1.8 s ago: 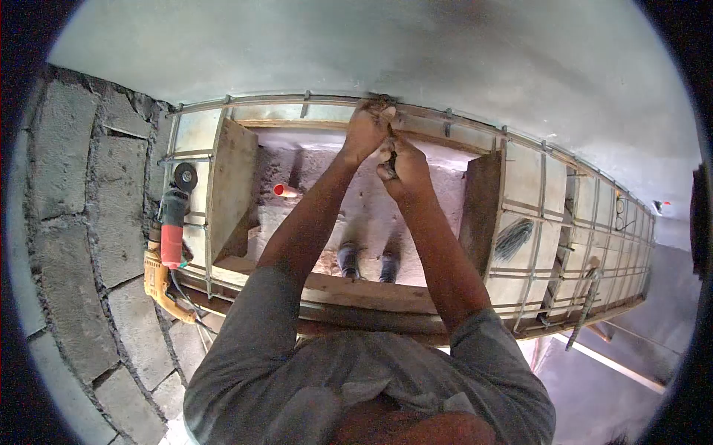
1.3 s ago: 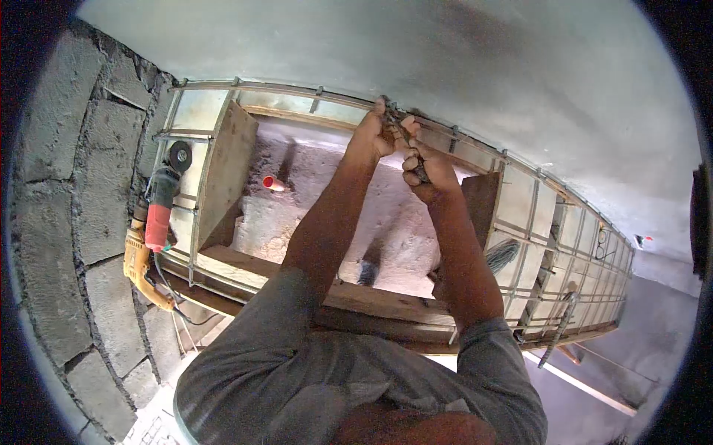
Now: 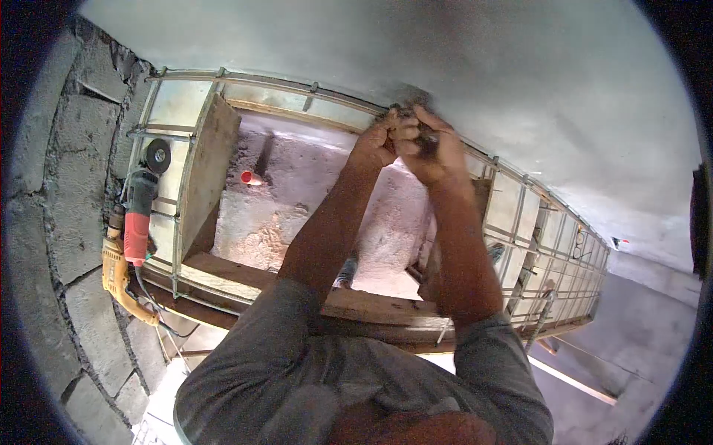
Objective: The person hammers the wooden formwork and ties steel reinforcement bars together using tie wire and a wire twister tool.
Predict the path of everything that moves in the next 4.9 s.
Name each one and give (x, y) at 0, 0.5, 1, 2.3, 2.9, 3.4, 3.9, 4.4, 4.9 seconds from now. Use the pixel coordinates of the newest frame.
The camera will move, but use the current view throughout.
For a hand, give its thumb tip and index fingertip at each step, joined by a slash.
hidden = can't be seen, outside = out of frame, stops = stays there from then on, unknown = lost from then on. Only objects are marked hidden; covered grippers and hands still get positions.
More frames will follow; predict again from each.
hooked steel wire twister: (418, 129) (424, 122) (431, 151) (419, 123) (419, 154) (420, 157) (412, 166) (412, 155) (382, 278)
left hand: (393, 104)/(407, 112) (392, 102)/(394, 114) (401, 115)/(399, 117) (381, 126)/(384, 114) (397, 127)/(388, 111) (400, 108)/(386, 105) (243, 206)/(248, 206) (289, 262)/(290, 256) (386, 250)/(391, 254)
right hand: (422, 108)/(414, 110) (434, 127)/(435, 121) (438, 162)/(446, 153) (436, 133)/(436, 128) (432, 172)/(427, 167) (427, 162)/(425, 172) (413, 184)/(415, 177) (415, 168)/(418, 164) (484, 278)/(486, 274)

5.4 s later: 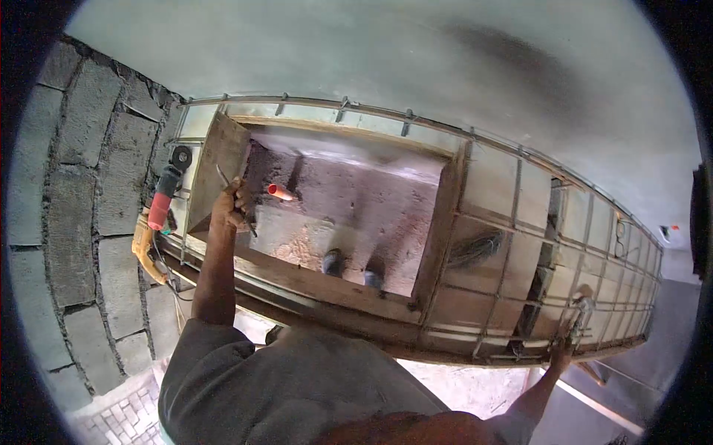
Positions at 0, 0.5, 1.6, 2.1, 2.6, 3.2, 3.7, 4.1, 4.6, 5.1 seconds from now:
hooked steel wire twister: (236, 201) (288, 125) (293, 118) (287, 146) (264, 207) (241, 244) (254, 249) (217, 291) (213, 303) (221, 303)
claw hammer: (580, 319) (594, 282) (354, 147) (503, 293) (530, 315) (562, 360) (552, 366) stops
piece of tie wire: hidden hidden hidden hidden hidden hidden hidden hidden (507, 232) (507, 254)
left hand: (239, 173)/(243, 177) (296, 95)/(296, 104) (295, 103)/(297, 105) (295, 120)/(299, 128) (265, 176)/(276, 180) (239, 212)/(251, 214) (249, 214)/(264, 217) (203, 263)/(213, 264) (197, 278)/(206, 279) (218, 282)/(225, 274)
right hand: (558, 339)/(564, 332) (566, 307)/(578, 299) (363, 159)/(375, 146) (495, 307)/(500, 309) (523, 323)/(520, 332) (561, 359)/(563, 362) (529, 259)/(532, 256) (496, 223)/(506, 221) (524, 218)/(523, 221) (524, 240)/(517, 236)

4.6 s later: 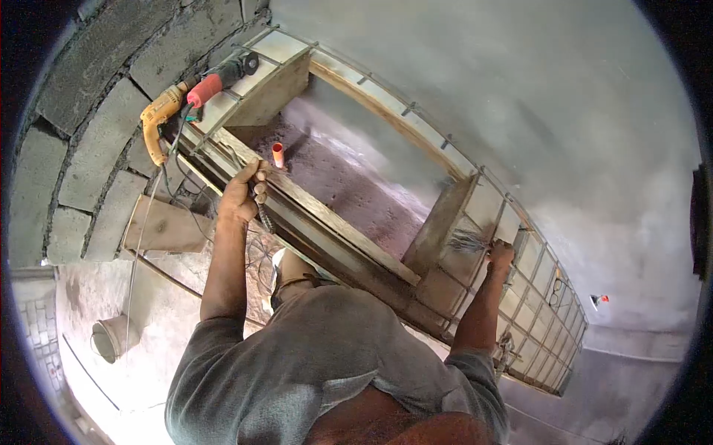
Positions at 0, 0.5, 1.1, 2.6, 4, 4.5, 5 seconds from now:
hooked steel wire twister: (253, 191) (289, 185) (374, 207) (406, 205) (394, 140) (382, 139) (388, 170)
piece of tie wire: (486, 245) (514, 228) (396, 205) (395, 194) (367, 141) (367, 138) (360, 54)
left hand: (255, 157)/(264, 163) (310, 161)/(314, 160) (396, 189)/(402, 189) (390, 193)/(390, 169) (367, 134)/(367, 136) (360, 127)/(365, 125) (356, 56)/(361, 53)
right hand: (502, 237)/(498, 240) (528, 219)/(522, 219) (409, 198)/(398, 198) (411, 198)/(404, 200) (377, 144)/(375, 150) (369, 144)/(373, 146) (378, 173)/(373, 180)

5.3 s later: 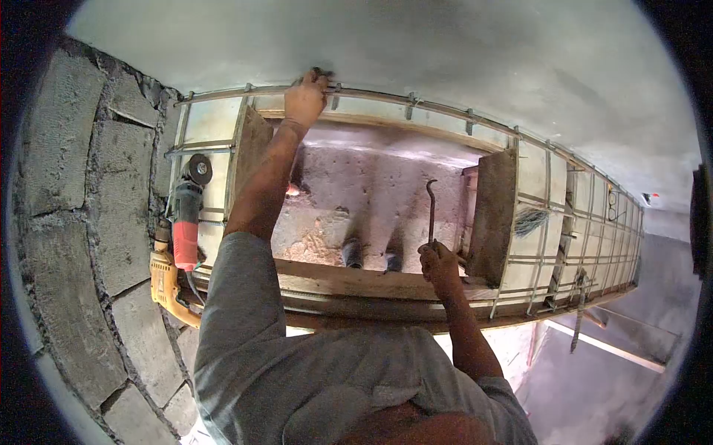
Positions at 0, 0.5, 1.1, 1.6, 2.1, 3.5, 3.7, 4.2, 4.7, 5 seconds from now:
hooked steel wire twister: (431, 228) (411, 198) (369, 131) (351, 133) (347, 118) (365, 115) (361, 123) (356, 124) (325, 134) (350, 115)
piece of tie wire: (326, 81) (335, 87) (332, 86) (333, 88) (333, 90) (344, 93) (342, 95) (332, 93) stops
left hand: (321, 88)/(325, 77) (329, 87)/(333, 84) (334, 83)/(330, 84) (334, 84)/(329, 83) (337, 82)/(332, 84) (341, 87)/(344, 86) (334, 91)/(343, 90) (323, 95)/(339, 91) (329, 101)/(344, 103) (330, 96)/(333, 101)
right hand: (424, 245)/(422, 249) (414, 210)/(412, 209) (369, 134)/(367, 138) (354, 125)/(349, 129) (350, 108)/(347, 112) (369, 120)/(379, 118) (365, 123)/(373, 130) (360, 135)/(367, 131) (332, 101)/(319, 103) (342, 112)/(348, 115)

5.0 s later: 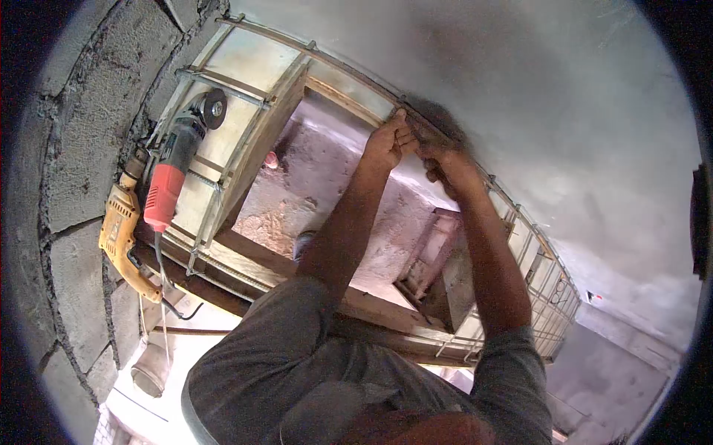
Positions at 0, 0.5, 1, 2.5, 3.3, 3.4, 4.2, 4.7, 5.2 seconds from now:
hooked steel wire twister: (424, 145) (431, 159) (442, 135) (439, 153) (399, 150) (386, 149) (425, 251) (530, 315) (532, 281)
piece of tie wire: (402, 105) (402, 106) (399, 103) hidden hidden hidden hidden (425, 138) (425, 138)
left hand: (402, 109)/(404, 116) (406, 108)/(400, 115) (402, 114)/(404, 117) (407, 110)/(399, 93) (408, 106)/(397, 95) (408, 108)/(397, 95) (409, 113)/(399, 95) (418, 127)/(409, 99) (338, 298)/(323, 283)
right hand: (420, 139)/(420, 141) (440, 157)/(431, 168) (442, 150)/(456, 150) (449, 167)/(442, 159) (401, 160)/(396, 168) (389, 148)/(378, 161) (436, 260)/(429, 259) (525, 304)/(519, 307) (524, 275)/(523, 275)

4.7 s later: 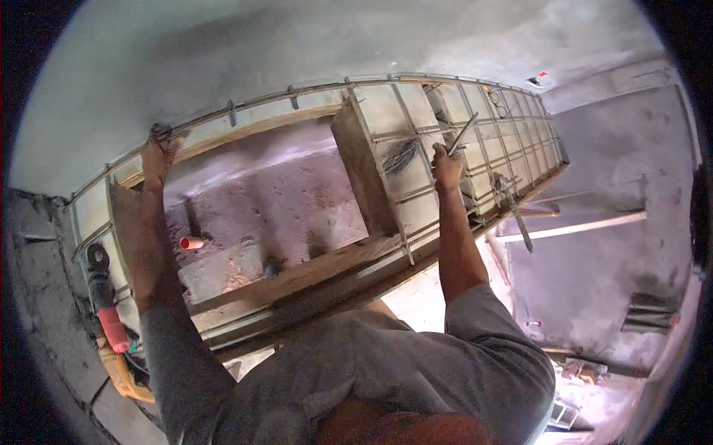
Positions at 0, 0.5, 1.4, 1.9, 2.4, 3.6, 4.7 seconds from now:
hooked steel wire twister: (455, 146) (437, 117) (383, 215) (340, 254) (323, 245) (314, 184) (480, 241)
piece of tie wire: hidden (413, 131) (366, 227) (308, 291) (313, 268) (186, 199) (421, 131)
left hand: (180, 137)/(162, 129) (210, 300)/(197, 297) (380, 231)/(366, 220) (318, 277)/(308, 279) (312, 276)/(298, 251) (177, 201)/(185, 189) (423, 124)/(419, 121)
right hand: (436, 142)/(436, 150) (423, 120)/(425, 122) (373, 214)/(365, 206) (341, 269)/(336, 270) (320, 251)/(321, 257) (306, 193)/(305, 191) (472, 247)/(470, 245)

